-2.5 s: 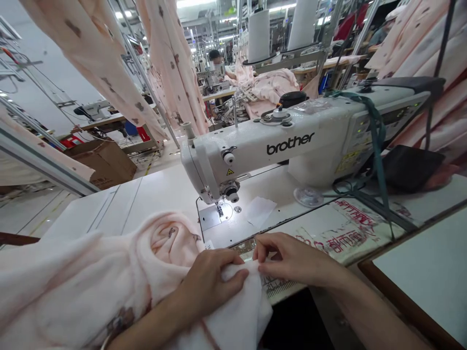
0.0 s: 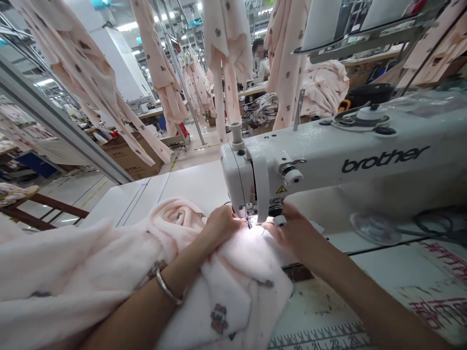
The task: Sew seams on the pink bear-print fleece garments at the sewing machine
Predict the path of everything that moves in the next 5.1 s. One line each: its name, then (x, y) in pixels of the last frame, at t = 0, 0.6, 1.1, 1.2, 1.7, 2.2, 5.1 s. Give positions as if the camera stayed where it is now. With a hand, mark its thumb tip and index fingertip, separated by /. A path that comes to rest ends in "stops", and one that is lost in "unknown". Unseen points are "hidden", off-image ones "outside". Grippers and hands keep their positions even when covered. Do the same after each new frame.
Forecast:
pink bear-print fleece garment: (153, 272) (152, 265) (151, 260) (150, 262) (152, 255) (141, 255) hidden
left hand: (243, 222)/(241, 222) (242, 222)/(241, 225) (241, 221)/(239, 221) (241, 222)/(238, 222) (242, 222)/(240, 222) (234, 214)/(233, 215) unknown

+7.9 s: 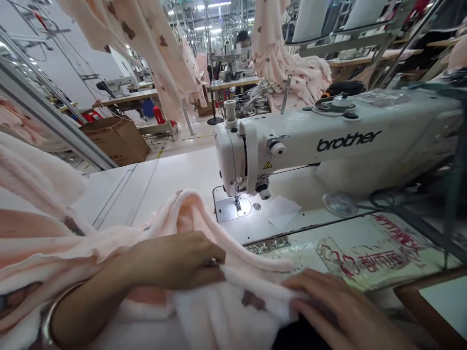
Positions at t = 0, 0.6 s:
left hand: (220, 273)/(211, 281) (254, 264)/(256, 255)
right hand: (293, 290)/(285, 291) (289, 261)/(285, 263)

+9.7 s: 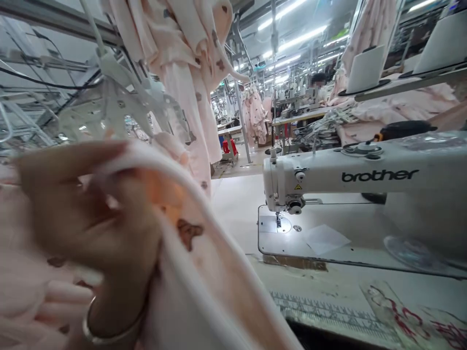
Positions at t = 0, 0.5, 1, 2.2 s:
pink bear-print fleece garment: hidden (194, 212) (204, 215) (214, 217)

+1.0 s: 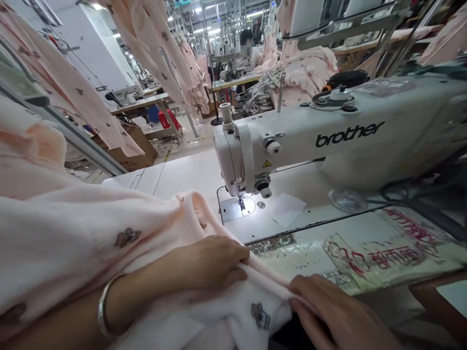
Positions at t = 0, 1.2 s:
pink bear-print fleece garment: (131, 248) (150, 246)
left hand: (243, 272)/(242, 273) (270, 261)/(264, 264)
right hand: (303, 294)/(299, 305) (282, 261)/(289, 260)

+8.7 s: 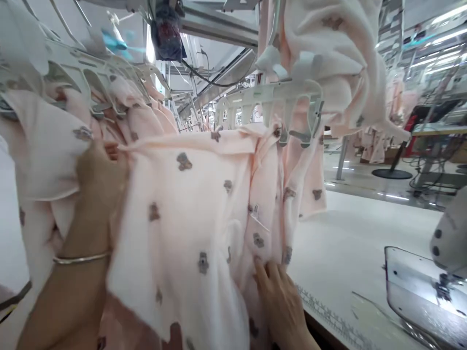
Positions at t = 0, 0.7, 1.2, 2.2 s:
pink bear-print fleece garment: (208, 228) (233, 233) (203, 235) (286, 233)
left hand: (133, 150)/(120, 139) (207, 234)/(204, 236) (142, 193)/(151, 185) (299, 186)/(311, 176)
right hand: (266, 277)/(255, 260) (248, 329)/(230, 320) (238, 310)/(227, 314) (334, 346)/(320, 311)

